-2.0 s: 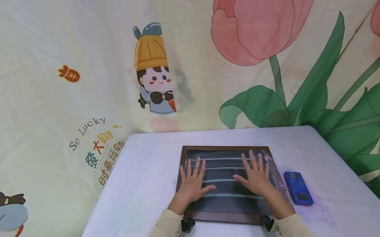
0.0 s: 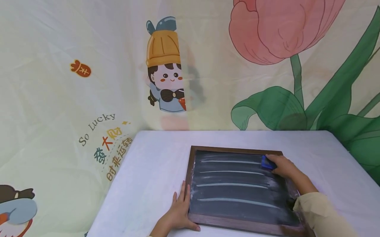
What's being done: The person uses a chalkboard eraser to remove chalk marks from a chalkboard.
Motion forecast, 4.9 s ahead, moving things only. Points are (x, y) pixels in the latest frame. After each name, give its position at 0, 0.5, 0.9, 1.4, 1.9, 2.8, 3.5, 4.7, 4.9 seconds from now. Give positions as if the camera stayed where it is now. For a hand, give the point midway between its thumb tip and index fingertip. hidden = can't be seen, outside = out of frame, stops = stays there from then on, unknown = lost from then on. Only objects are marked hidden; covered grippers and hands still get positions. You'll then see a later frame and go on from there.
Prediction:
blue chalkboard eraser: (270, 163) (244, 159) (224, 159) (202, 160) (218, 160) (260, 162) (203, 161) (263, 162) (264, 162)
right hand: (269, 165) (243, 162) (222, 160) (198, 161) (216, 161) (258, 163) (203, 163) (263, 164) (263, 164)

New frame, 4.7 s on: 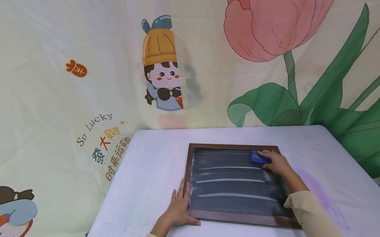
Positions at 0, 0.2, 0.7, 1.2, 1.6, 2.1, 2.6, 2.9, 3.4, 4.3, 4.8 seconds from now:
blue chalkboard eraser: (260, 158) (260, 158) (263, 167) (240, 167) (201, 168) (211, 167) (264, 168) (263, 168) (221, 168) (229, 165) (263, 166)
right hand: (260, 160) (260, 160) (261, 169) (238, 168) (200, 170) (209, 169) (261, 170) (260, 170) (219, 169) (227, 167) (262, 168)

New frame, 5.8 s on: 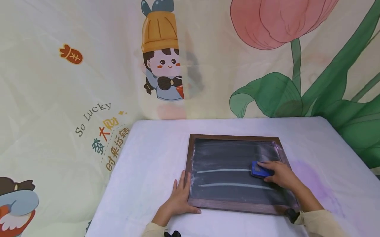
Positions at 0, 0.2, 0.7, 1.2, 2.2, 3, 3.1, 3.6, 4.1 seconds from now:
blue chalkboard eraser: (262, 170) (243, 169) (200, 173) (228, 171) (244, 170) (203, 171) (208, 170) (258, 169) (268, 169)
right hand: (259, 173) (240, 171) (197, 176) (226, 172) (242, 171) (200, 173) (206, 172) (256, 170) (267, 171)

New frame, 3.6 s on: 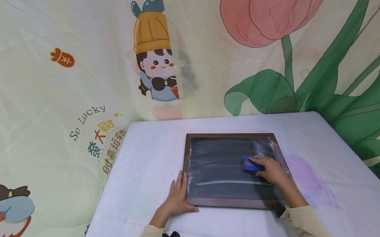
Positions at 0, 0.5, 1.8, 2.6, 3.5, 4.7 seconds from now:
blue chalkboard eraser: (254, 166) (263, 166) (251, 182) (200, 182) (264, 183) hidden
right hand: (251, 167) (263, 167) (247, 184) (199, 185) (261, 185) unknown

